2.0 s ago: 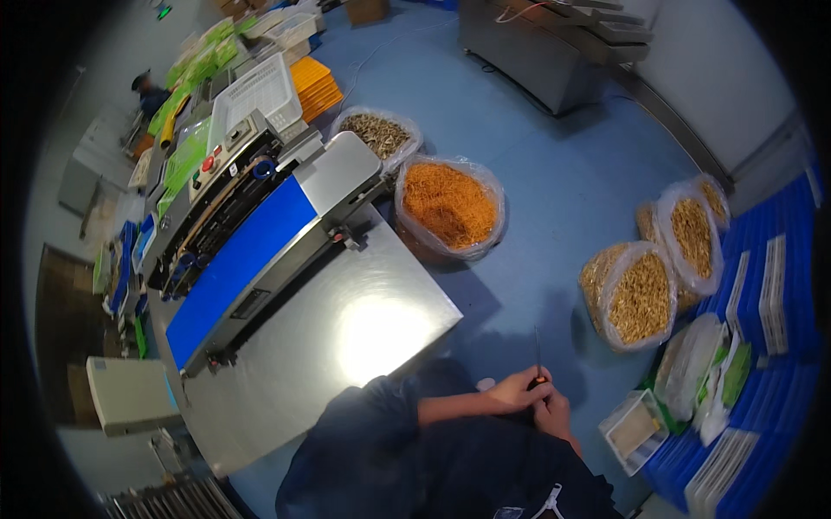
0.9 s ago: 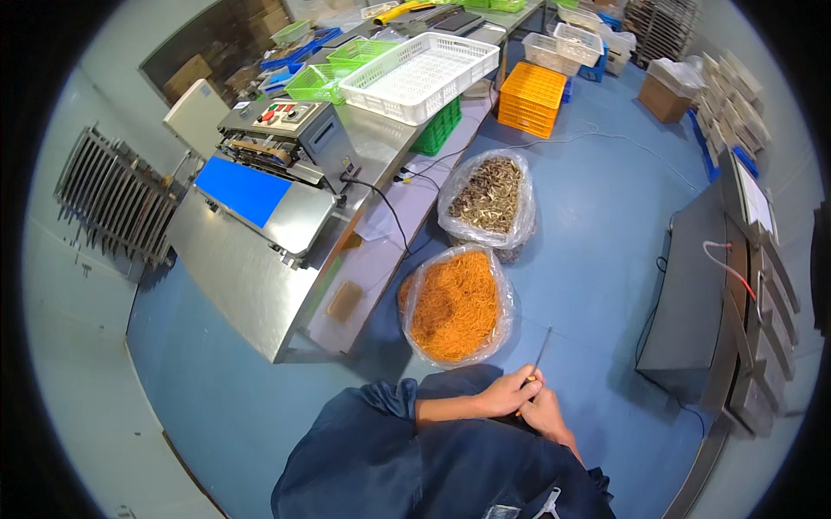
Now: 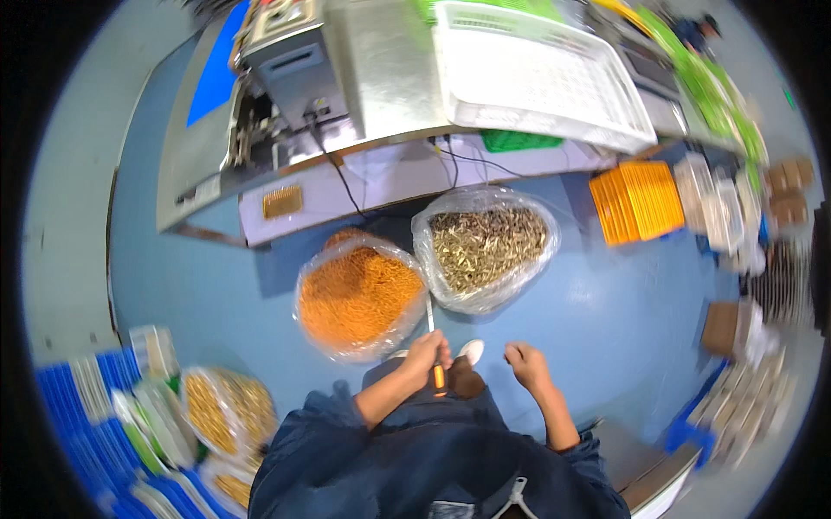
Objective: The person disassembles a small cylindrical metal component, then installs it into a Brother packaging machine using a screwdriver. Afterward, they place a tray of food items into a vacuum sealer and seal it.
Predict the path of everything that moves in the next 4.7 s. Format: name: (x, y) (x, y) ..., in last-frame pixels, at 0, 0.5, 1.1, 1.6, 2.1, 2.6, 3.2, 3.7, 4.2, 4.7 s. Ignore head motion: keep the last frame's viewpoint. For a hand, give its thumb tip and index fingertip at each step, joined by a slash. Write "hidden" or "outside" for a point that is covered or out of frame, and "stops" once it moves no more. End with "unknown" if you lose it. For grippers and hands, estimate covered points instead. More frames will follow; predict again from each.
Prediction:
screwdriver with black and orange handle: (435, 353) (458, 345) (480, 303) (497, 286) (494, 291) (454, 346) (434, 492) (313, 483) (197, 386) (161, 279)
left hand: (439, 330)/(444, 343) (450, 331)/(457, 334) (473, 300)/(480, 298) (491, 283)/(496, 282) (489, 287)/(495, 286) (430, 334)/(435, 335) (422, 482)/(429, 484) (314, 481)/(319, 483) (194, 379)/(198, 382) (144, 302)/(145, 307)
right hand: (510, 349)/(509, 349) (497, 201)/(498, 193) (468, 150)/(467, 137) (467, 142)/(460, 134) (469, 137)/(469, 131) (534, 294)/(542, 289) (535, 321)/(541, 315) (413, 387)/(418, 382) (302, 338)/(309, 335) (151, 177)/(153, 169)

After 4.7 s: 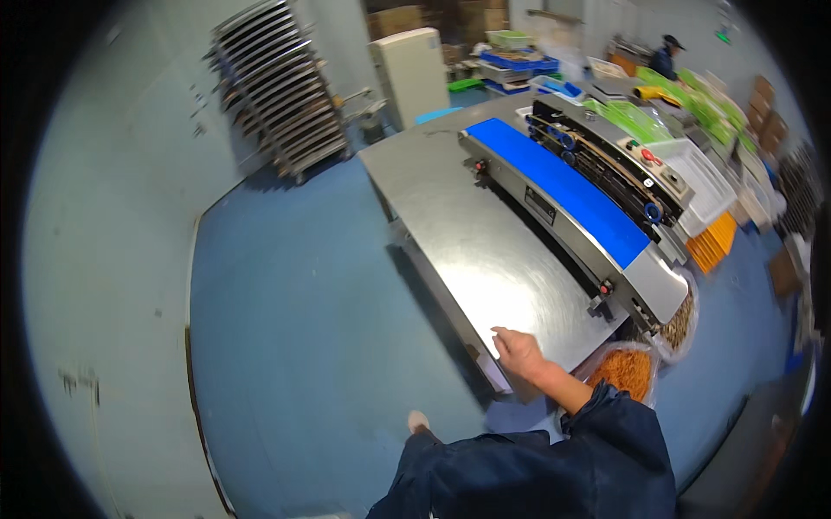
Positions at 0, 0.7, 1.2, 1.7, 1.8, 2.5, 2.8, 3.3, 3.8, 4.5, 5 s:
screwdriver with black and orange handle: (433, 467) (338, 301) (359, 223) (400, 169) (421, 161) (441, 211) (437, 225) (439, 215) (433, 234) (359, 214) (294, 178)
metal tweezers: hidden (452, 127) (452, 127) (452, 127) (452, 127) (459, 135) (441, 112) (439, 126) (437, 141) (282, 208) (262, 194)
small grey lobed piece: hidden (434, 131) (434, 131) (434, 131) (434, 131) (437, 138) (438, 142) (440, 147) (433, 145) (289, 224) (279, 202)
left hand: (374, 499)/(375, 504) (346, 292)/(345, 296) (370, 214)/(368, 218) (413, 160)/(414, 163) (429, 152)/(431, 156) (456, 144)/(456, 141) (442, 119)/(441, 123) (435, 152)/(441, 142) (433, 150)/(433, 143) (295, 221)/(300, 221) (278, 198)/(288, 199)
right hand: (496, 340)/(493, 330) (628, 144)/(645, 151) (653, 154)/(666, 169) (429, 160)/(441, 154) (417, 162)/(430, 161) (424, 213)/(435, 218) (422, 227)/(431, 230) (425, 216)/(433, 223) (419, 233)/(428, 242) (353, 218)/(360, 221) (290, 177)/(297, 178)

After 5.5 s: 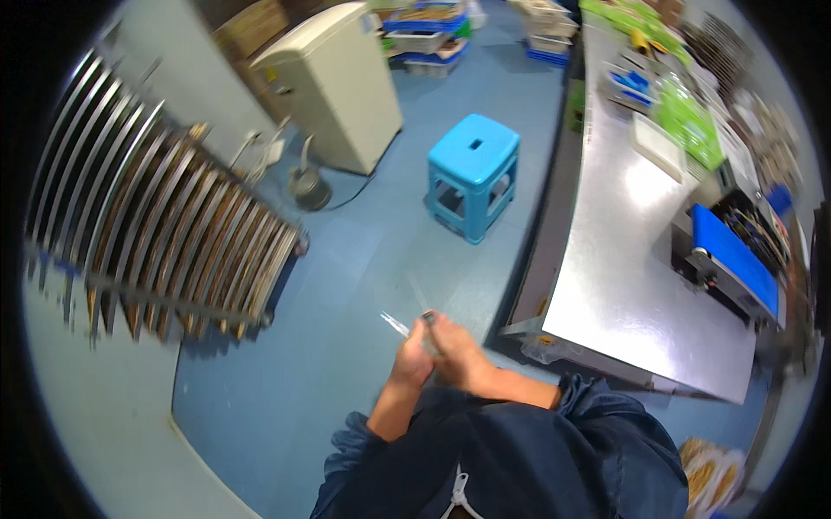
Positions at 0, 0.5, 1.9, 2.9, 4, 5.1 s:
screwdriver with black and orange handle: (428, 319) (370, 237) (465, 114) (487, 115) (475, 119) (434, 408)
metal tweezers: (399, 326) (353, 197) (463, 71) (491, 83) (476, 86) (412, 418)
clear plastic bin with blue items: (628, 87) (628, 87) (605, 102) (546, 113) (588, 118) hidden
left hand: (419, 319)/(443, 315) (371, 212)/(370, 227) (469, 107)/(471, 112) (494, 110)/(495, 119) (483, 118)/(486, 125) (430, 405)/(432, 404)
right hand: (429, 352)/(426, 330) (456, 192)/(461, 195) (602, 137)/(603, 146) (548, 147)/(552, 153) (530, 155)/(528, 157) (475, 222)/(474, 221)

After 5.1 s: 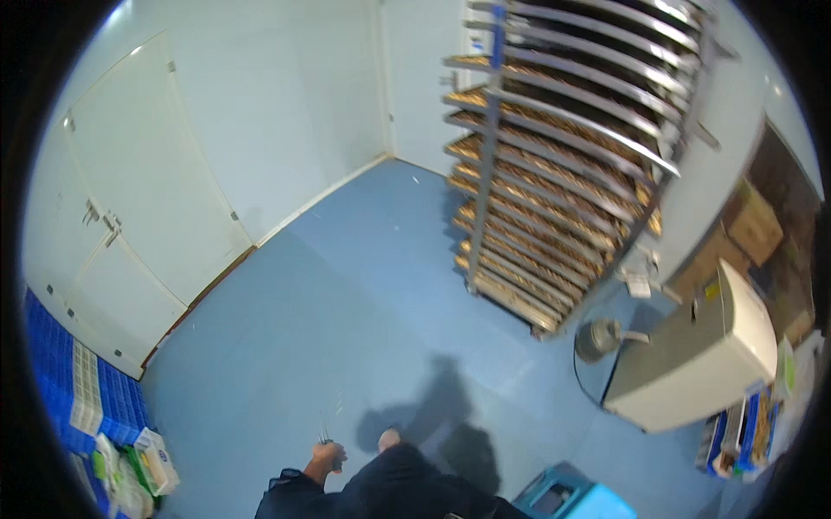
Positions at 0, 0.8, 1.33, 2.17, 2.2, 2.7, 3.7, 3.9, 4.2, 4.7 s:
screwdriver with black and orange handle: (335, 450) (301, 260) (207, 241) (156, 231) (157, 231) (147, 238) (111, 265) (113, 263) (111, 264) (110, 244)
metal tweezers: (325, 439) (292, 262) (202, 243) hidden hidden hidden (108, 267) (111, 266) (110, 266) hidden
white door with metal lever handle: (91, 279) (91, 279) (91, 279) (91, 279) (89, 271) (96, 271) (65, 368) (64, 358) (61, 349) (61, 349)
left hand: (338, 448)/(339, 450) (307, 252)/(311, 253) (207, 232)/(214, 235) (90, 215)/(83, 215) (89, 214)/(83, 215) (81, 221)/(87, 226) (92, 357)/(96, 363) (95, 339)/(99, 344) (106, 321)/(110, 327) (111, 241)/(115, 242)
right hand: (510, 518)/(513, 517) (308, 243)/(307, 255) (210, 241)/(212, 247) (154, 231)/(155, 233) (154, 232)/(156, 234) (146, 240)/(147, 242) (110, 267)/(111, 268) (112, 266)/(114, 267) (110, 266)/(112, 266) (109, 244)/(112, 240)

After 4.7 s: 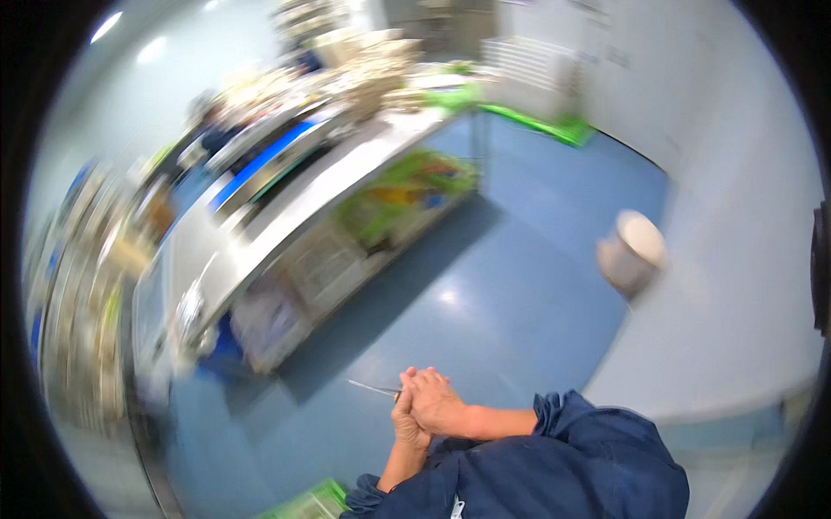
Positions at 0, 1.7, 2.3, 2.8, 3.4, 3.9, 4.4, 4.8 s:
screwdriver with black and orange handle: (395, 392) (471, 208) (474, 158) (476, 156) (522, 110) (513, 94) (500, 96) (480, 109)
metal tweezers: hidden (468, 210) (469, 168) (465, 166) hidden hidden (509, 103) (495, 122)
white door with metal lever handle: (727, 461) hidden hidden hidden hidden hidden (548, 70) (548, 70)
left hand: (403, 385)/(413, 374) (486, 217)/(482, 223) (479, 168)/(479, 176) (475, 171)/(475, 173) (525, 126)/(527, 129) (522, 107)/(524, 108) (508, 105)/(509, 106) (486, 120)/(490, 120)

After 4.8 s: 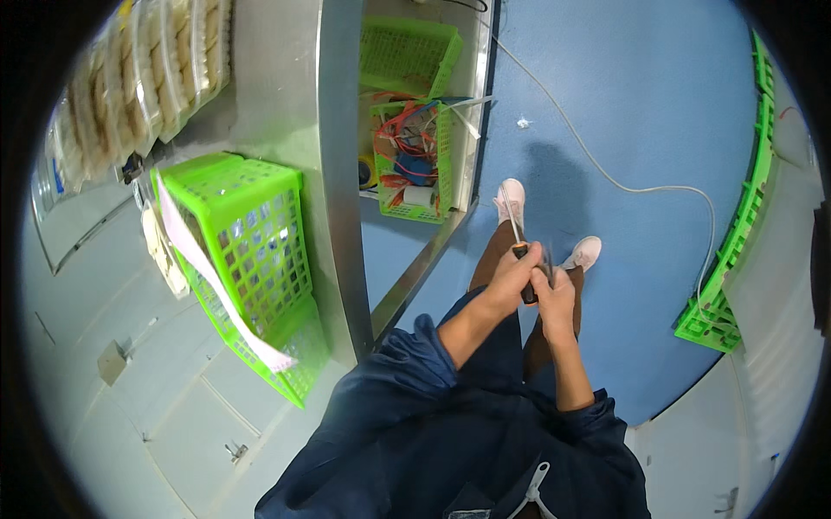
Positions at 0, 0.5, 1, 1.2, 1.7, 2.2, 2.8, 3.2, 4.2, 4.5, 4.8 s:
screwdriver with black and orange handle: (521, 252) (496, 217) (493, 220) (429, 205) (436, 184) (436, 184) hidden hidden hidden hidden hidden
metal tweezers: (549, 266) (564, 222) (525, 221) (532, 231) (529, 274) (569, 284) hidden hidden hidden hidden hidden
small grey lobed piece: hidden (533, 230) (485, 214) (420, 192) hidden hidden hidden hidden hidden hidden hidden
left hand: (535, 242)/(536, 259) (507, 211)/(511, 232) (484, 202)/(493, 213) (422, 188)/(425, 196) (424, 168)/(407, 162) (511, 230)/(512, 232) (502, 104)/(495, 82) outside unknown
right hand: (541, 270)/(541, 280) (548, 230)/(545, 238) (516, 226)/(514, 237) (520, 238)/(520, 249) (520, 280)/(518, 287) (579, 291)/(560, 303) (734, 28)/(730, 40) unknown

